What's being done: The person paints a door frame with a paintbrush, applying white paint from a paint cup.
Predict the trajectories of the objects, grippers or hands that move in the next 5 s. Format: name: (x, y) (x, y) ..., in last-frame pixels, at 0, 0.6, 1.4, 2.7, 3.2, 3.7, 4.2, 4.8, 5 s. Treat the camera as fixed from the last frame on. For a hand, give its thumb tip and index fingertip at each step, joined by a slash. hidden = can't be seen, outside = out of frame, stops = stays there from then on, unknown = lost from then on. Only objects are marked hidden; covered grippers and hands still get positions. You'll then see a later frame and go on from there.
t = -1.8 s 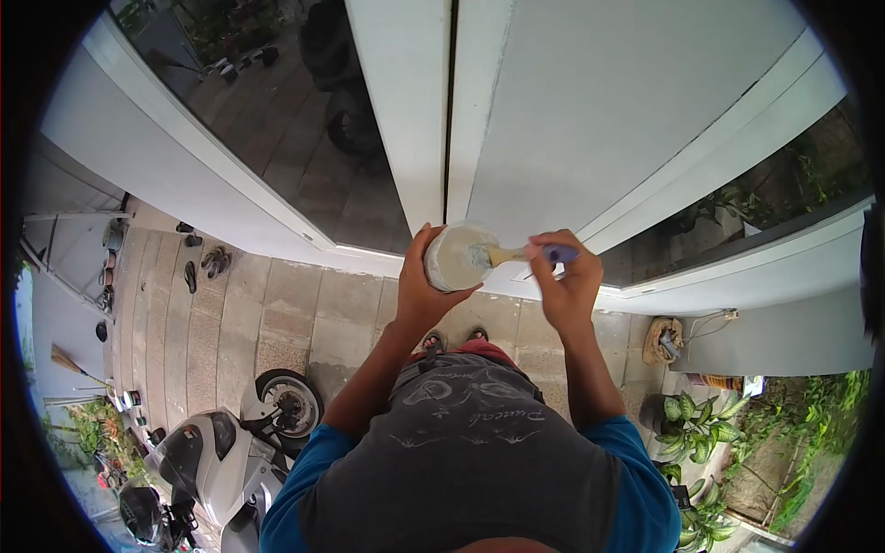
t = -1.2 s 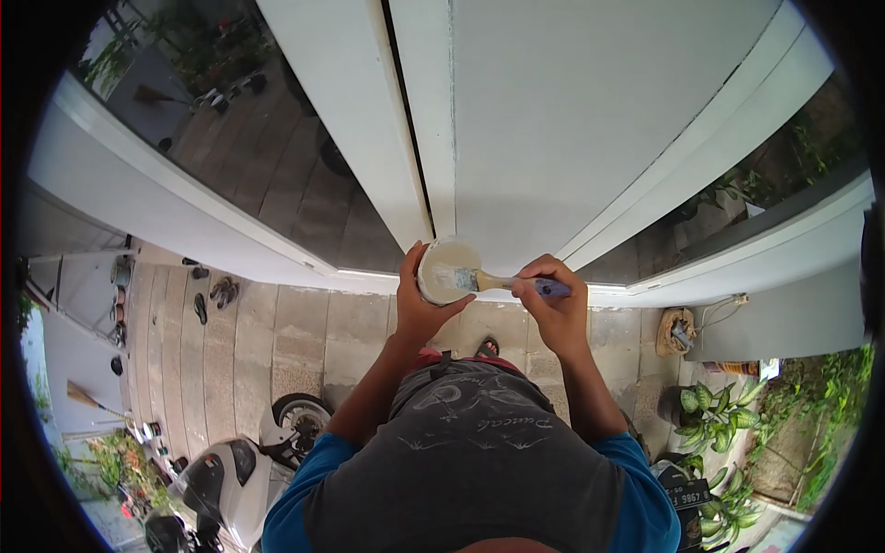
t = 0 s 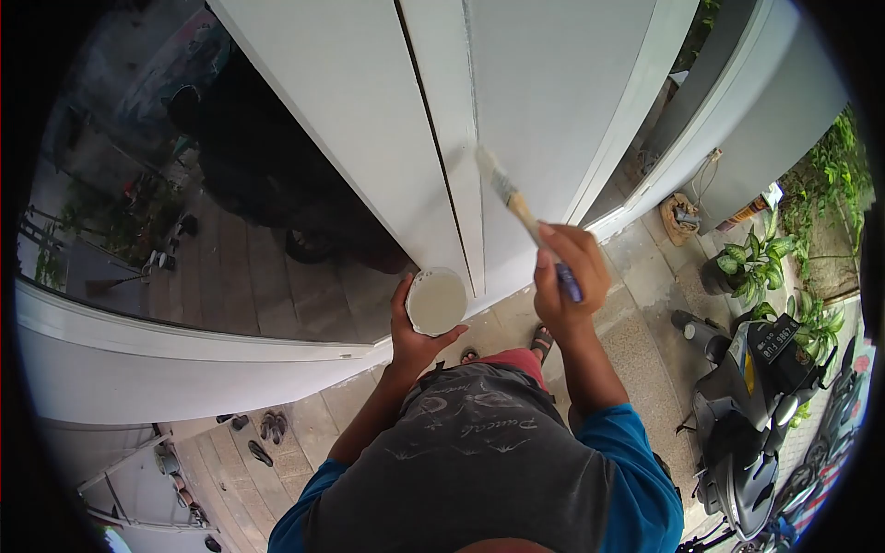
plastic cup of white paint: (436, 301) (428, 304) (448, 313) (462, 318) (451, 319) (444, 319) (446, 318) (451, 312) (450, 310)
paintbrush with purple-tipped wooden handle: (526, 217) (507, 233) (502, 223) (494, 235) (493, 139) (526, 79) (501, 230) (505, 216) (497, 204)
left hand: (466, 329)/(406, 275) (459, 333)/(400, 280) (484, 336)/(413, 298) (499, 334)/(425, 307) (489, 333)/(412, 309) (484, 332)/(407, 309) (486, 332)/(410, 308) (490, 327)/(414, 302) (489, 325)/(413, 300)
right hand: (533, 245)/(542, 223) (518, 258)/(517, 237) (517, 248)/(509, 228) (517, 260)/(503, 252) (539, 195)/(511, 175) (556, 114)/(551, 85) (521, 251)/(509, 240) (528, 251)/(518, 242) (509, 222)/(510, 214)

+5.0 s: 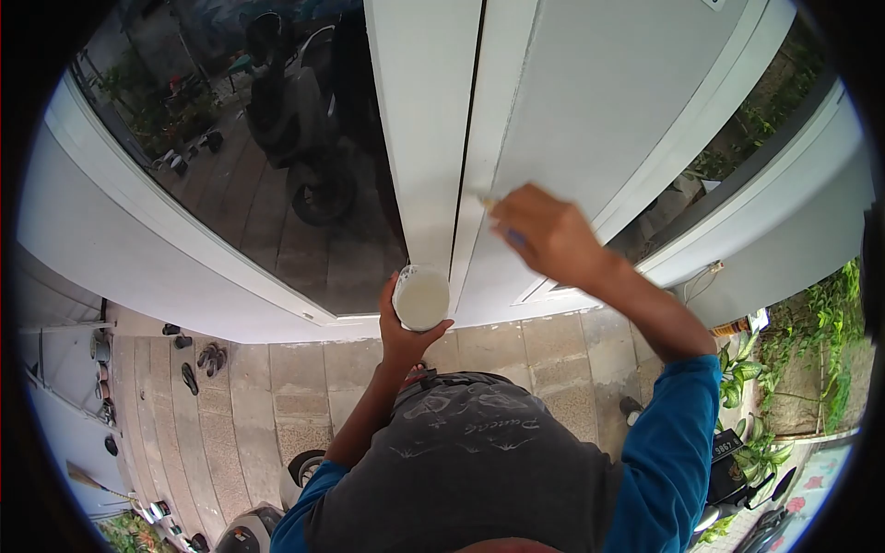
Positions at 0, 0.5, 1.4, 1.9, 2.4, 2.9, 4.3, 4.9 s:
paintbrush with purple-tipped wooden handle: (495, 212) (505, 202) (498, 246) (511, 221) (537, 179) (494, 240) (492, 230) (527, 134)
right hand: (500, 230)/(503, 223) (515, 250)/(502, 235) (503, 261)/(505, 252) (508, 244)/(512, 236) (534, 203)/(540, 190) (500, 267)/(492, 256) (500, 275)/(487, 258) (532, 199)/(512, 176)

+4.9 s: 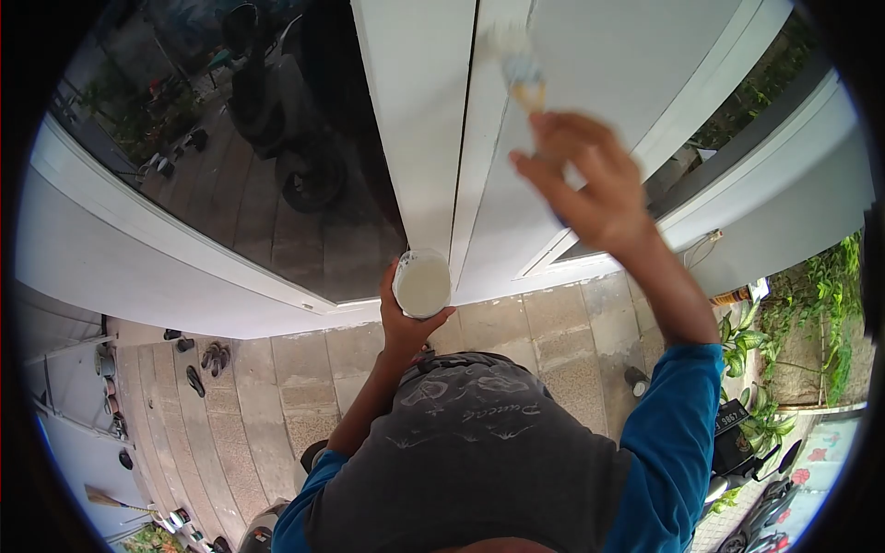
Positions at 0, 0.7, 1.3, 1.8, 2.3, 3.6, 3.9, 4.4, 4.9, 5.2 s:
plastic cup of white paint: (422, 282) (421, 282) (422, 281) (420, 287) (427, 289) (506, 288) (512, 287) (516, 284) (511, 288) (515, 292)
paintbrush with purple-tipped wooden handle: (534, 108) (603, 22) (510, 149) (513, 162) (518, 229) (551, 278) (563, 285) (554, 298) (547, 300) (554, 304)
left hand: (452, 311)/(395, 262) (451, 311)/(394, 262) (454, 309)/(393, 261) (452, 315)/(391, 270) (457, 314)/(398, 268) (524, 320)/(482, 257) (527, 317)/(485, 257) (533, 314)/(491, 257) (528, 316)/(483, 262) (532, 322)/(490, 265)
right hand: (541, 176)/(520, 153) (584, 51)/(589, 32) (514, 173)/(518, 163) (522, 215)/(505, 202) (519, 238)/(521, 230) (550, 281)/(556, 268) (561, 288)/(570, 275) (550, 307)/(561, 292) (544, 307)/(555, 293) (552, 311)/(564, 299)

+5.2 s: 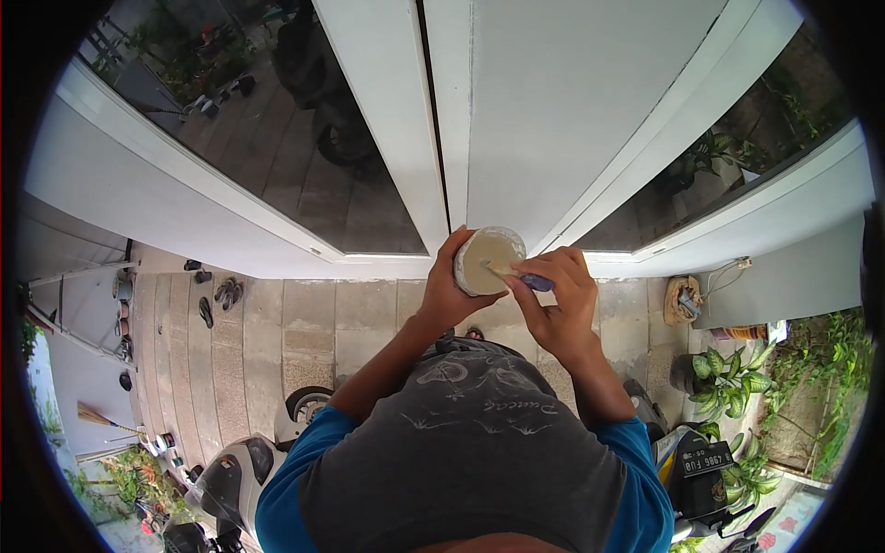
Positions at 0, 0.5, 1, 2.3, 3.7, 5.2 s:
plastic cup of white paint: (488, 260) (495, 268) (467, 260) (422, 240) hidden (388, 238)
paintbrush with purple-tipped wooden handle: (509, 274) (514, 283) (482, 274) (419, 240) (472, 153) (459, 117)
left hand: (503, 296)/(465, 227) (507, 305)/(473, 235) (480, 297)/(446, 227) (439, 276)/(404, 210) unknown
right hand: (507, 281)/(519, 270) (512, 292)/(523, 279) (482, 277)/(492, 264) (420, 234)/(430, 228) (477, 178)/(484, 170) (460, 139)/(467, 133)

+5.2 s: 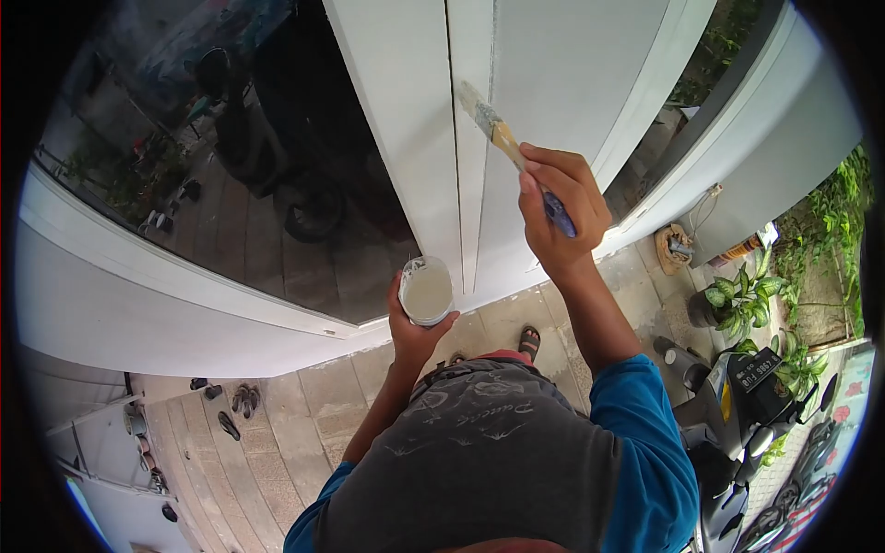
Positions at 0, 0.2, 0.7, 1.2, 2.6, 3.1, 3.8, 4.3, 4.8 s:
paintbrush with purple-tipped wooden handle: (513, 151) (504, 171) (501, 182) (518, 163) (530, 153) (507, 173) (495, 124) (504, 86) (518, 68)
right hand: (516, 171)/(530, 163) (507, 189)/(518, 182) (504, 199)/(513, 192) (524, 180)/(534, 172) (547, 165)/(561, 154) (520, 176)/(523, 159) (507, 129)/(507, 117) (516, 91)/(515, 79) (534, 100)/(539, 87)

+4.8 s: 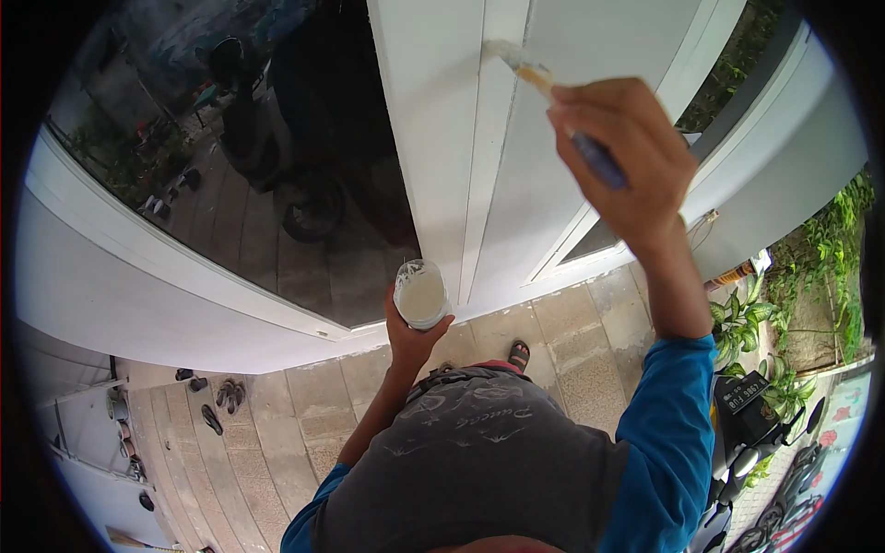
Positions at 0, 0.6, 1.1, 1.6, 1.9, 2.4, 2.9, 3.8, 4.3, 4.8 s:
paintbrush with purple-tipped wooden handle: (548, 91) (508, 177) (516, 169) (539, 94) (503, 216) (519, 170) (537, 151) (497, 226) (542, 71) (506, 180)
right hand: (558, 122)/(567, 111) (520, 195)/(517, 186) (533, 208)/(524, 195) (565, 134)/(561, 126) (517, 243)/(507, 232) (534, 208)/(527, 200) (544, 192)/(541, 182) (508, 254)/(498, 246) (559, 118)/(553, 108) (521, 197)/(515, 190)

